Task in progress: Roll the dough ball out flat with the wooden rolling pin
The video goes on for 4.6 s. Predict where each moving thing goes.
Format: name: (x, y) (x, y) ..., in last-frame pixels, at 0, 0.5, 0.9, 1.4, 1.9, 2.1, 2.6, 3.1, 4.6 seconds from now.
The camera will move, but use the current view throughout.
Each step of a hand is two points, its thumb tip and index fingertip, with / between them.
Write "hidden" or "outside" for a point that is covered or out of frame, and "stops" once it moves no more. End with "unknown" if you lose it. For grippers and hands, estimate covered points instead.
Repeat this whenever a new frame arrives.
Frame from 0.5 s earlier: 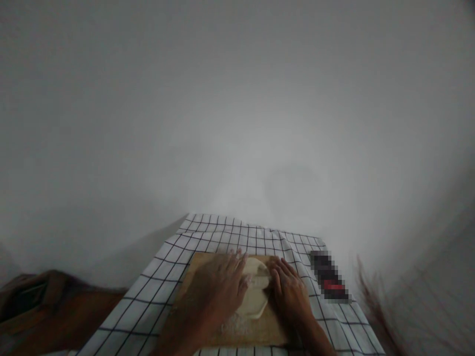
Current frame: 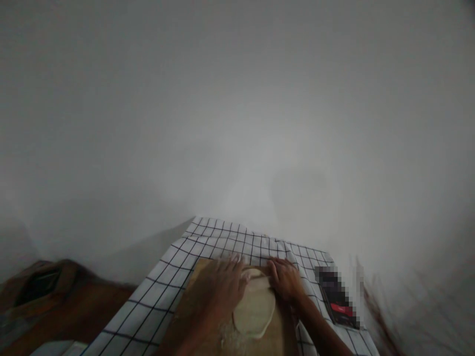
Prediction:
wooden rolling pin: (256, 283) (258, 281) (260, 298) (254, 276) (256, 278) (256, 293) (251, 298) (263, 287) (260, 279)
left hand: (246, 282)/(248, 265) (244, 268)/(243, 255) (247, 304)/(252, 276) (240, 274)/(244, 261) (244, 268)/(246, 258) (243, 306)/(250, 280) (248, 272)/(254, 259) (254, 261)/(261, 254) (251, 267)/(254, 250)
right hand: (271, 264)/(266, 264) (271, 261)/(266, 258) (281, 305)/(275, 282) (269, 256)/(264, 255) (270, 258)/(266, 257) (277, 302)/(274, 281) (271, 310)/(266, 294) (284, 282)/(282, 277) (278, 277)/(272, 270)

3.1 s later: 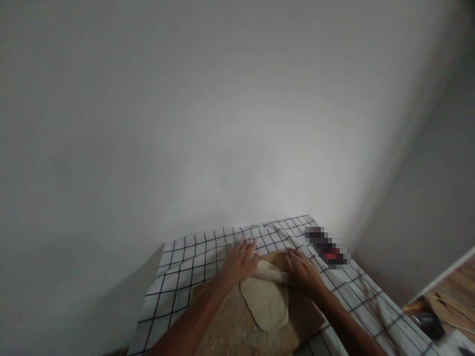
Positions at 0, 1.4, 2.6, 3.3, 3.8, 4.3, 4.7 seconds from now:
wooden rolling pin: (272, 274) (267, 269) (256, 264) (273, 292) (262, 265) (258, 264) (260, 274)
right hand: (288, 259)/(283, 256) (282, 258)/(274, 255) (257, 236)/(256, 239) (289, 295)/(281, 281) (278, 252)/(272, 252) (273, 254)/(272, 257) (273, 258)/(272, 262)

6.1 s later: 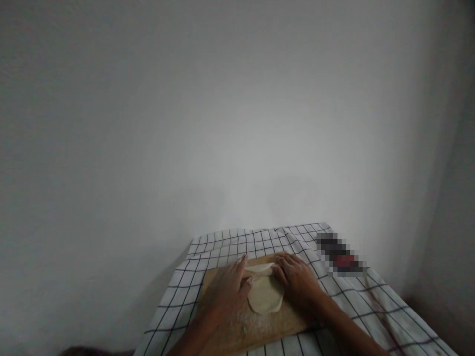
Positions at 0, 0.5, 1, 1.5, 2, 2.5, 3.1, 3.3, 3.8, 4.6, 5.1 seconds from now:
wooden rolling pin: (260, 271) (263, 264) (261, 249) (261, 276) (262, 276) (271, 270) (292, 237) (291, 232) (276, 256) (274, 307) (275, 295)
left hand: (248, 280)/(247, 259) (246, 265)/(247, 254) (243, 246)/(244, 247) (241, 265)/(246, 259) (240, 274)/(246, 264) (218, 269)/(227, 260) (282, 285)/(285, 263) (279, 290)/(285, 267) (255, 267)/(264, 263) (265, 284)/(265, 267) (260, 271)/(260, 258)
right hand: (277, 269)/(273, 266) (275, 258)/(281, 259) (271, 234)/(277, 244) (279, 260)/(276, 255) (276, 260)/(273, 253) (288, 245)/(294, 264) (305, 232)/(304, 252) (304, 231)/(305, 252) (291, 247)/(299, 269) (295, 296)/(287, 287) (288, 271)/(284, 270)

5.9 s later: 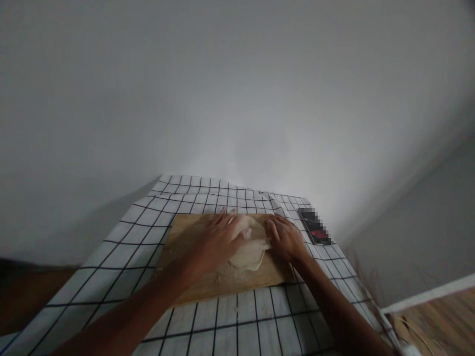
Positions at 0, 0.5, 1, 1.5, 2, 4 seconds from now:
wooden rolling pin: (255, 245) (253, 249) (249, 231) (253, 246) (247, 230) (244, 224)
left hand: (245, 232)/(246, 220) (243, 234)/(240, 218) (239, 222)/(237, 213) (244, 234)/(242, 219) (235, 221)/(235, 213) (231, 220)/(228, 212)
right hand: (270, 225)/(264, 225) (274, 246)/(265, 234) (256, 211)/(253, 212) (272, 240)/(264, 230) (252, 211)/(251, 212) (253, 207)/(249, 210)

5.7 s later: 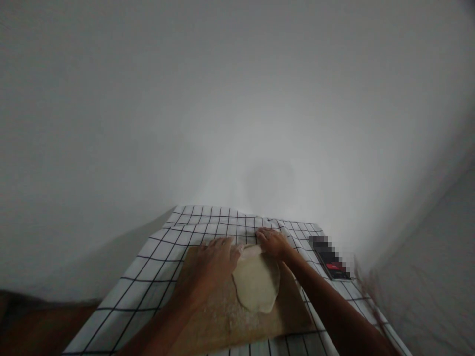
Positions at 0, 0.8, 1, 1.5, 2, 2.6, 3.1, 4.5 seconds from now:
wooden rolling pin: (249, 253) (249, 254) (247, 251) (251, 292) (246, 255) (254, 287) (253, 273) (257, 260)
left hand: (238, 248)/(234, 243) (230, 248)/(236, 245) (232, 245)/(236, 244) (222, 309)/(237, 280) (232, 248)/(238, 242) (235, 300)/(244, 273) (240, 268)/(246, 251) (242, 247)/(243, 235)
right hand: (259, 235)/(256, 237) (263, 236)/(260, 236) (260, 235)/(258, 236) (280, 313)/(266, 289) (259, 237)/(258, 237) (281, 298)/(270, 280) (271, 259)/(266, 248) (269, 242)/(265, 237)

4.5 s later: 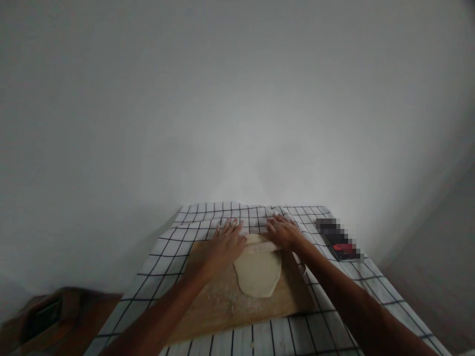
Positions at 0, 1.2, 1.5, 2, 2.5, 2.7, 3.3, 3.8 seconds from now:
wooden rolling pin: (260, 247) (253, 243) (259, 261) (259, 258) (256, 240) (255, 254) (259, 242) (260, 242)
left hand: (243, 237)/(244, 225) (235, 236)/(241, 231) (247, 270)/(249, 248) (245, 263)/(249, 243) (240, 228)/(245, 225) (239, 251)/(243, 236) (243, 231)/(245, 226) (243, 233)/(245, 226)
right hand: (270, 229)/(267, 225) (262, 225)/(261, 226) (280, 255)/(274, 244) (277, 244)/(272, 237) unknown

